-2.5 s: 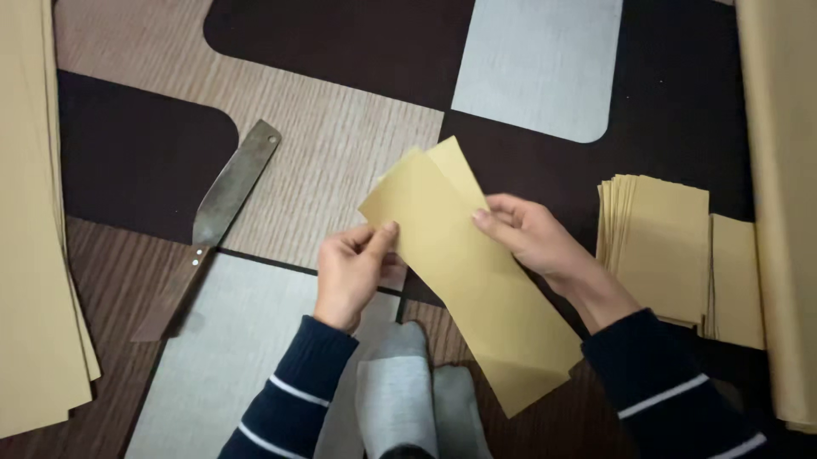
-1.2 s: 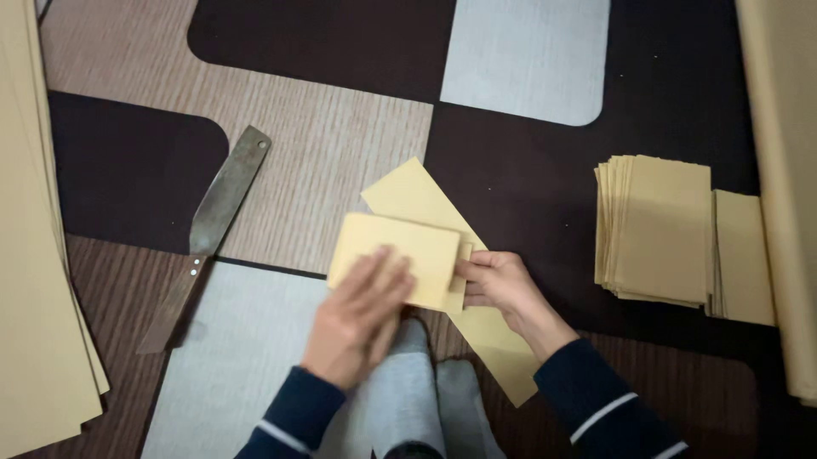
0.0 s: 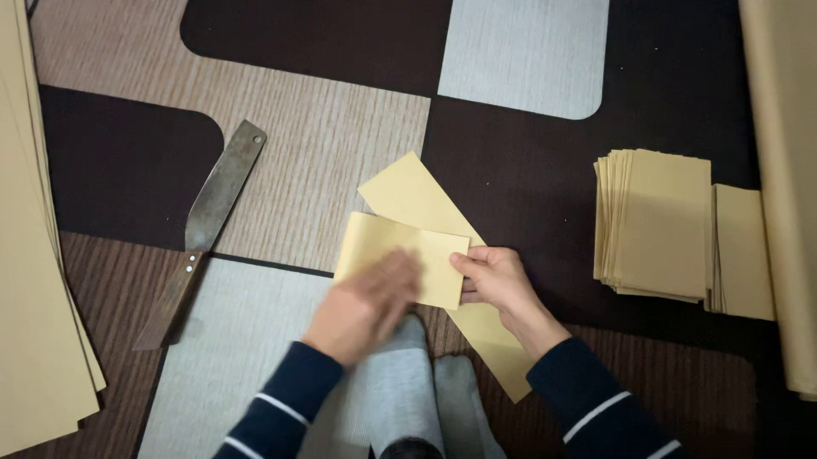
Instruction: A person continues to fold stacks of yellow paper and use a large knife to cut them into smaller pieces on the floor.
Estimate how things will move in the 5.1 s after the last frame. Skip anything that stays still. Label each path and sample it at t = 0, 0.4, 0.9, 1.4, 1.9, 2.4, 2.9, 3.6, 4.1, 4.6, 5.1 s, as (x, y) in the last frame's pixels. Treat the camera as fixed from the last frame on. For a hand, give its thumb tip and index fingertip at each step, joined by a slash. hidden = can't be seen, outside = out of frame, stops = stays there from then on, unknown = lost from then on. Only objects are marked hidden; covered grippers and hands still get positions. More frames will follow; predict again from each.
large knife with wooden handle: (203, 232) (203, 232) (203, 232) (203, 232) (203, 232) (203, 232) (307, 260) (332, 269) (379, 229) (360, 238) (362, 228)
yellow paper strip: (402, 261) (401, 264) (400, 262) (405, 257) (416, 286) (478, 246) (510, 228) (515, 229) (490, 231) (527, 239) (520, 242)
left hand: (409, 293)/(417, 266) (354, 267)/(365, 235) (346, 272)/(362, 237) (345, 260)/(357, 225) (393, 232)/(400, 244) (227, 276)/(191, 256) (277, 311)/(261, 279) (301, 320)/(289, 284) (354, 269)/(342, 235) (330, 273)/(321, 237) (334, 265)/(325, 230)
right hand: (449, 257)/(449, 260) (449, 256)/(450, 260) (450, 255)/(451, 259) (452, 252)/(454, 256) (471, 268)/(458, 254) (487, 242)/(475, 244) (525, 222)/(505, 221) (530, 221)/(507, 222) (496, 227)/(491, 233) (529, 230)/(525, 233) (518, 238)/(516, 241)

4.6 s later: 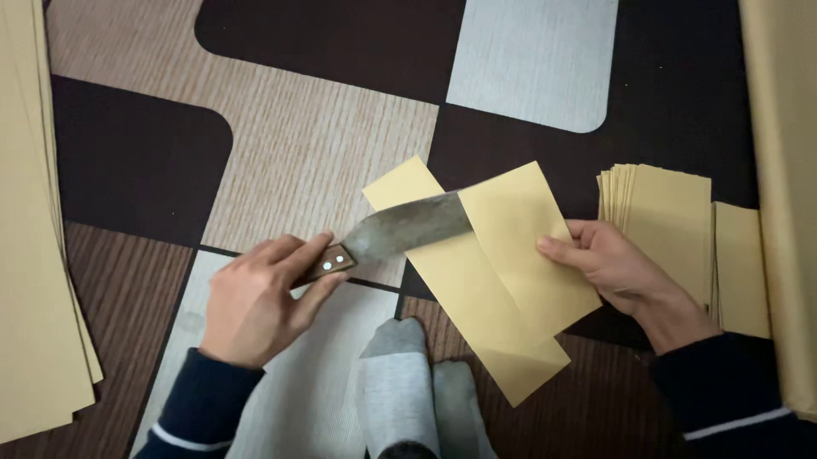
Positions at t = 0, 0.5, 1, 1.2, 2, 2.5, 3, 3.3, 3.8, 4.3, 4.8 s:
large knife with wooden handle: (368, 242) (370, 232) (352, 184) (248, 163) (223, 181) stops
yellow paper strip: (530, 250) (523, 253) (517, 272) (622, 221) (686, 237) stops
yellow paper strip: (462, 280) (462, 280) (462, 280) (462, 280) (462, 280) (456, 239) (412, 214) (402, 213) (458, 229) (458, 230) (466, 228)
left hand: (336, 276)/(328, 240) (340, 268)/(333, 233) (329, 226)/(312, 196) (249, 193)/(232, 185) (390, 205)/(362, 184) (389, 163)/(380, 156) (299, 176)/(286, 174) (307, 172)/(292, 165) (466, 274)/(485, 247) (467, 276)/(484, 252) (456, 266)/(474, 240)
right hand: (532, 241)/(528, 244) (521, 248)/(519, 252) (522, 260)/(522, 264) (626, 223)/(629, 239) (545, 305)/(570, 275) (511, 319)/(540, 284) (507, 237)/(505, 237) (497, 232)/(498, 236) (489, 240)/(490, 237) (492, 237)/(489, 238) (495, 237)/(492, 239)

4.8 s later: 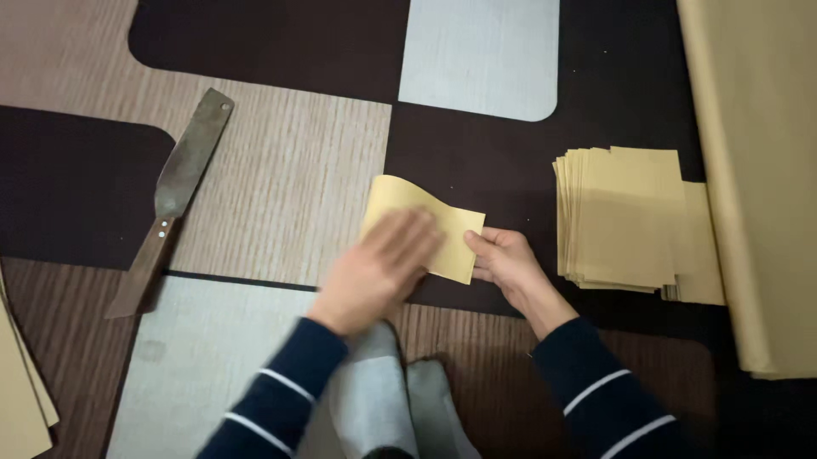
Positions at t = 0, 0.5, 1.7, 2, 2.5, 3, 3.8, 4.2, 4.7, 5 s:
large knife with wooden handle: (172, 201) (172, 201) (172, 201) (172, 201) (172, 201) (262, 239) (327, 252) (342, 242) (348, 245) (354, 254)
yellow paper strip: (423, 229) (422, 235) (420, 240) (409, 249) (448, 233) (498, 234) (475, 243) (481, 247) (470, 260) (466, 277)
left hand: (422, 267)/(438, 239) (368, 264)/(379, 220) (372, 231)/(367, 191) (364, 213)/(364, 225) (251, 230)/(224, 208) (252, 276)/(231, 253) (313, 290)/(300, 260) (321, 278)/(314, 243) (326, 279)/(320, 246) (336, 286)/(328, 252)
right hand: (463, 233)/(461, 234) (468, 228)/(463, 234) (470, 233)/(467, 236) (466, 248)/(453, 246) (455, 227)/(454, 234) (508, 222)/(488, 229) (486, 232)/(480, 243) (485, 238)/(487, 248) (474, 254)/(478, 262) (472, 269)/(475, 275)

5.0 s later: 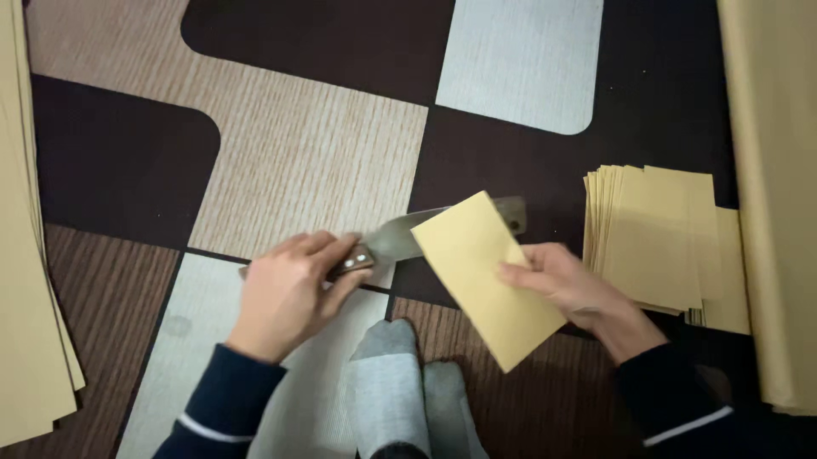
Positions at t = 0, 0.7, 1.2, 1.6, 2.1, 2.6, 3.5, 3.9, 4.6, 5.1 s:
large knife with wooden handle: (388, 245) (205, 237) stops
yellow paper strip: (490, 279) (684, 237) (666, 235) stops
long yellow paper strip: hidden hidden outside outside outside (195, 182) (260, 224) (399, 259) (388, 251) (389, 252)
left hand: (362, 276)/(357, 242) (210, 266)/(178, 257) (73, 303)/(33, 291) (78, 342)/(9, 334) (120, 281)/(124, 289) (407, 223)/(413, 247) (172, 185)/(158, 191) (391, 292)/(421, 261) (381, 289)/(412, 253) (388, 291)/(398, 246)
right hand: (494, 272)/(496, 278) (691, 236)/(694, 237) (679, 234)/(713, 221) unknown

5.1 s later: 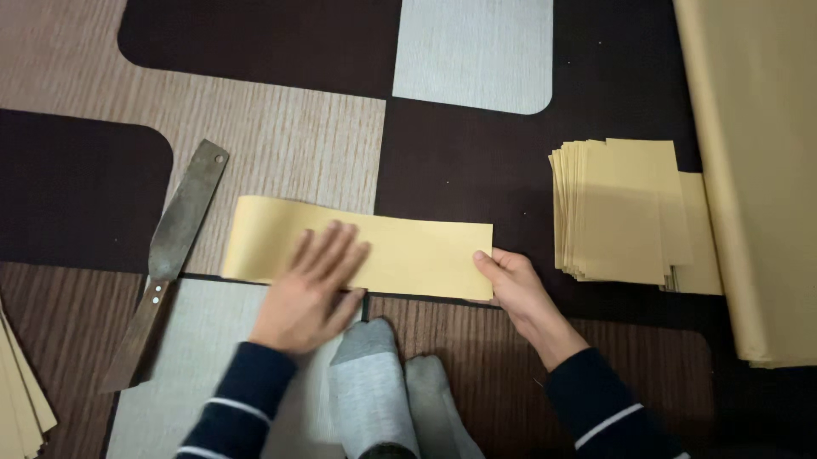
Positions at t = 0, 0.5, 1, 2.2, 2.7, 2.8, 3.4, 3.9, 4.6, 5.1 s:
large knife with wooden handle: (167, 263) (167, 263) (167, 263) (167, 263) (167, 263) (167, 263) (167, 263) (167, 263) (294, 277) (289, 277)
long yellow paper strip: (360, 251) (362, 252) (362, 252) (398, 262) (400, 263) (404, 261) (434, 291) (484, 294) (512, 280) (509, 282)
left hand: (362, 290)/(367, 244) (257, 262)/(254, 220) (256, 265)/(252, 220) (275, 270)/(285, 234) (277, 252)/(285, 218) (290, 239)/(274, 211) (365, 226)/(361, 222) (185, 290)/(133, 278) (273, 326)/(257, 290) (271, 324)/(252, 292)
right hand: (473, 251)/(467, 255) (473, 252)/(469, 257) (474, 252)/(468, 256) (510, 258)/(504, 261) (509, 261)/(503, 262) (509, 264)/(504, 263) (463, 279)/(482, 212) (478, 253)/(466, 269) (512, 232)/(493, 243) (508, 232)/(489, 246)

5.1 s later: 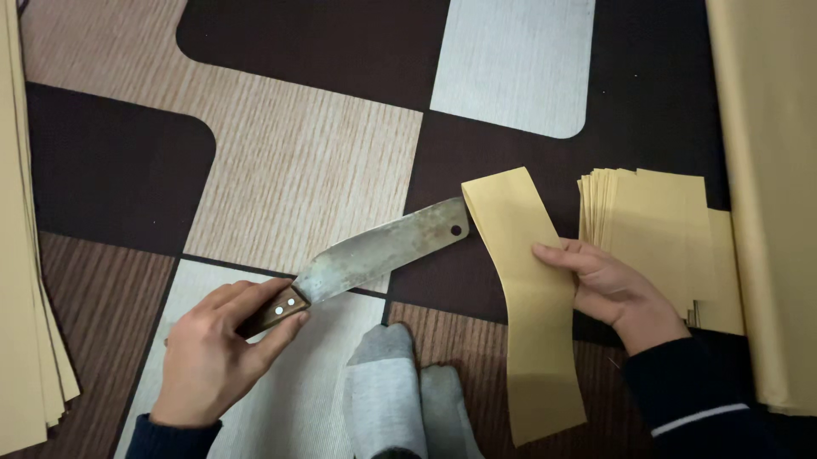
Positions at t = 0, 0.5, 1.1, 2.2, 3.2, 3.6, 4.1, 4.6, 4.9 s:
large knife with wooden handle: (325, 273) (358, 264) (375, 249) (332, 237) (207, 222) stops
long yellow paper strip: (535, 300) (514, 311) (504, 314) (496, 316) (461, 288) (334, 227) (322, 242) (308, 226) (255, 217)
yellow paper strip: hidden hidden hidden hidden (478, 193) (489, 296) stops
left hand: (303, 317)/(288, 284) (344, 299)/(330, 263) (353, 285)/(346, 252) (311, 267)/(300, 240) (370, 226)/(376, 226) (224, 218)/(232, 216) (212, 257)/(216, 257) (186, 235)/(203, 258) (149, 240)/(159, 255)
right hand: (536, 251)/(515, 263) (506, 264)/(492, 279) (487, 265)/(487, 274) (484, 292)/(478, 302) (484, 214)/(480, 222) (462, 288)/(463, 264) (443, 259)/(448, 262) (447, 263)/(480, 216) (442, 265)/(444, 235)

